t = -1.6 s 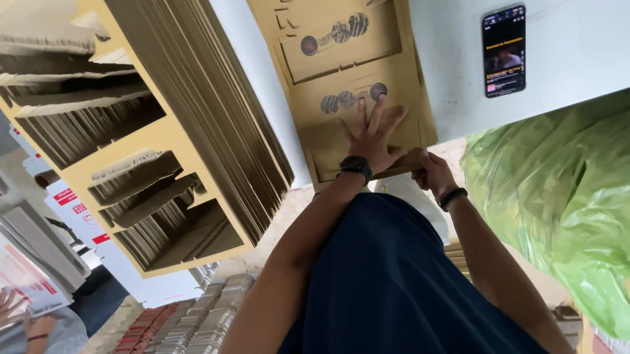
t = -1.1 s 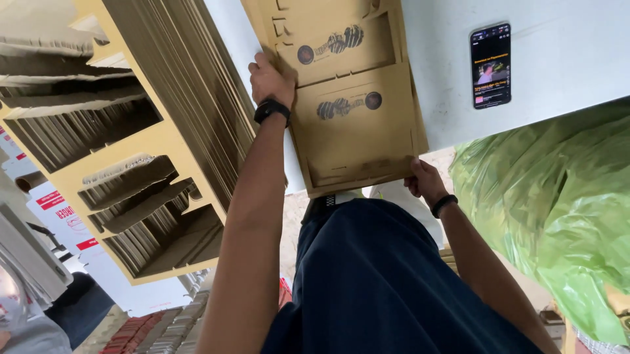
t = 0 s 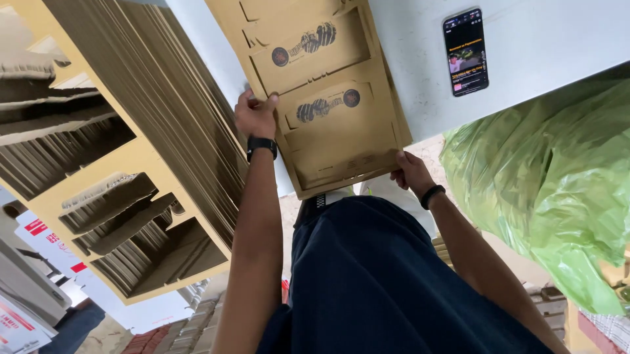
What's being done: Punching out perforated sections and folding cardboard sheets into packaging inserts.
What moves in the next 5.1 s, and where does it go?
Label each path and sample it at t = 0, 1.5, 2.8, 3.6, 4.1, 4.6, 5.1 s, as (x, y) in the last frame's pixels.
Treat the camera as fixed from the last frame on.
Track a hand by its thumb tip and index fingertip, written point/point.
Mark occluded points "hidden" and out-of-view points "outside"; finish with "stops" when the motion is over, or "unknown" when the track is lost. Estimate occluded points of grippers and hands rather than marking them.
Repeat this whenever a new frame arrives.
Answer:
left hand: (275, 96)/(252, 94) (266, 100)/(254, 95) (276, 104)/(270, 96) (383, 151)/(384, 95) (377, 161)/(387, 99) (371, 154)/(383, 98) (396, 138)/(387, 104)
right hand: (399, 151)/(391, 158) (375, 55)/(376, 55) (408, 143)/(399, 154) (402, 149)/(392, 164) (402, 152)/(392, 172) (402, 153)/(393, 173) (399, 143)/(404, 169)

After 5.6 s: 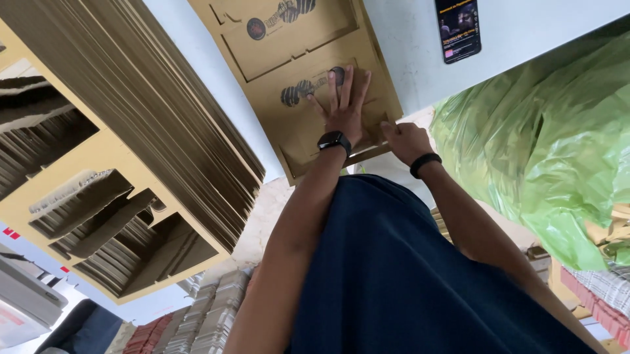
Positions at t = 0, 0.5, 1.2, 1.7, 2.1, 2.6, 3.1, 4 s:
bunch of brown die-cut cardboard sheets: (300, 59) (300, 56) (297, 64) (301, 65) (302, 62) (315, 54) (304, 65) (305, 63)
left hand: (349, 125)/(367, 75) (365, 137)/(361, 74) (266, 106)/(260, 111) (277, 112)/(272, 112) (282, 112)/(278, 122) (287, 107)/(281, 125) (281, 138)/(270, 124) (285, 141)/(279, 137)
right hand: (383, 127)/(391, 143) (384, 127)/(392, 133) (366, 129)/(397, 118) (285, 119)/(299, 125) (287, 113)/(302, 117) (317, 121)/(325, 125) (280, 113)/(298, 121) (289, 140)/(300, 143)

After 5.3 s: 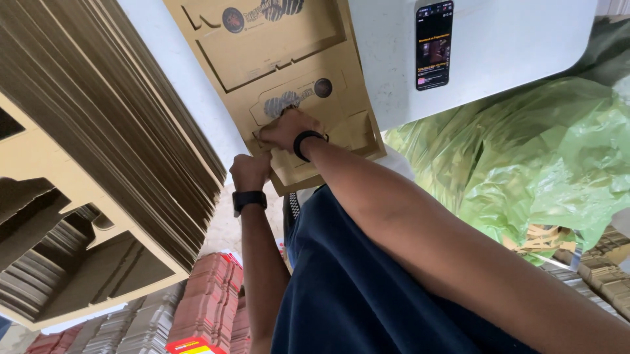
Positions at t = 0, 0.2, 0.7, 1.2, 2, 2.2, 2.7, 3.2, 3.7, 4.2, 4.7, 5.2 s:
bunch of brown die-cut cardboard sheets: (285, 69) (286, 68) (283, 69) (284, 73) (283, 74) (287, 72) (285, 68) (287, 67) (289, 64) (299, 63) (280, 68) (276, 71)
left hand: (267, 158)/(262, 167) (270, 157)/(266, 168) (256, 144)/(266, 155) (269, 146)/(274, 161) (260, 149)/(253, 154) (275, 137)/(263, 145) (285, 142)/(259, 135) (265, 132)/(245, 133) (271, 134)/(259, 122) (275, 133)/(267, 128) (251, 136)/(236, 134) (248, 141)/(236, 132)
right hand: (258, 131)/(280, 142) (259, 131)/(281, 141) (253, 143)/(275, 140) (252, 139)/(274, 146) (258, 141)/(278, 151) (271, 148)/(286, 154) (294, 153)/(296, 148) (276, 129)/(289, 147) (272, 119)/(285, 136) (290, 125)/(299, 122) (344, 76)/(349, 78) (330, 76)/(354, 64)

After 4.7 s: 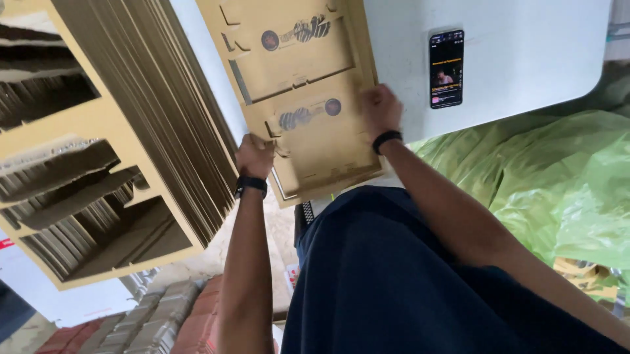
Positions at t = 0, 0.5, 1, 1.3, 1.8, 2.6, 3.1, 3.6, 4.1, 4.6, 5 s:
bunch of brown die-cut cardboard sheets: (301, 88) (297, 92) (300, 92) (299, 94) (301, 95) (299, 93) (292, 98) (288, 102) (298, 91) stops
left hand: (271, 147)/(258, 145) (268, 152)/(258, 144) (270, 150)/(255, 143) (272, 150)/(253, 143) (351, 108)/(288, 91) (349, 107)/(275, 94) (348, 104)/(275, 94) (337, 113)/(274, 96) (350, 105)/(277, 90) (357, 115)/(296, 91) (361, 120)/(294, 96)
right hand: (357, 97)/(362, 100) (345, 98)/(367, 90) (349, 94)/(363, 84) (353, 94)/(360, 85) (356, 96)/(359, 88) (357, 90)/(361, 95) (352, 94)/(355, 95) (331, 106)/(357, 111) (445, 105)/(441, 89) (371, 118)/(374, 106) (356, 121)/(368, 112)

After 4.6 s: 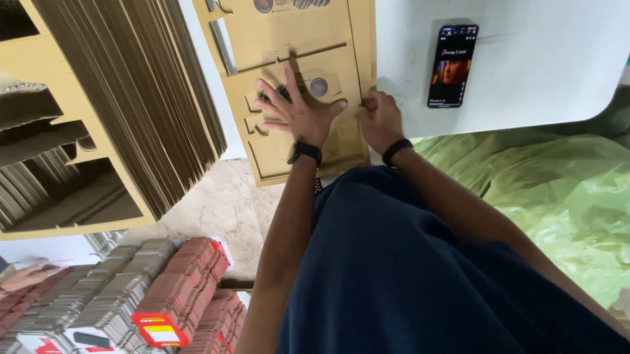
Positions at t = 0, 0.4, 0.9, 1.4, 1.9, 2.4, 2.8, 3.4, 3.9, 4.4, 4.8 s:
left hand: (347, 102)/(283, 65) (350, 108)/(281, 70) (347, 102)/(277, 75) (349, 103)/(275, 73) (346, 104)/(273, 78) (337, 100)/(272, 72) (334, 105)/(268, 70) (339, 101)/(273, 72) (312, 99)/(273, 70) (337, 107)/(276, 68) (329, 110)/(274, 68)
right hand: (361, 108)/(367, 96) (345, 108)/(361, 100) (359, 113)/(362, 105) (356, 116)/(360, 108) (352, 126)/(359, 122) (335, 124)/(363, 128) (330, 124)/(351, 126) (337, 125)/(349, 135) (336, 124)/(347, 135) (332, 120)/(345, 128) (348, 115)/(337, 128)

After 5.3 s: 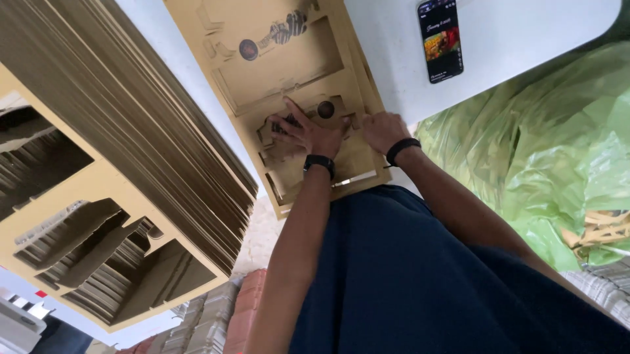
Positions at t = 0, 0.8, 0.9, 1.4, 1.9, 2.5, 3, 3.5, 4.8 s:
bunch of brown die-cut cardboard sheets: (292, 94) (287, 92) (287, 90) (291, 89) (287, 88) (288, 93) (277, 76) (303, 111) outside
left hand: (347, 117)/(282, 101) (331, 108)/(281, 101) (331, 108)/(280, 102) (332, 108)/(281, 104) (279, 125)/(263, 114) (255, 132)/(228, 102) (219, 131)/(188, 93) (221, 179)/(199, 156) outside
right hand: (361, 115)/(370, 125) (341, 107)/(351, 115) (345, 104)/(349, 116) (350, 99)/(358, 110) (341, 96)/(337, 113) (349, 97)/(344, 110) (374, 79)/(356, 87) (415, 102)/(386, 107) (322, 315)/(315, 319)

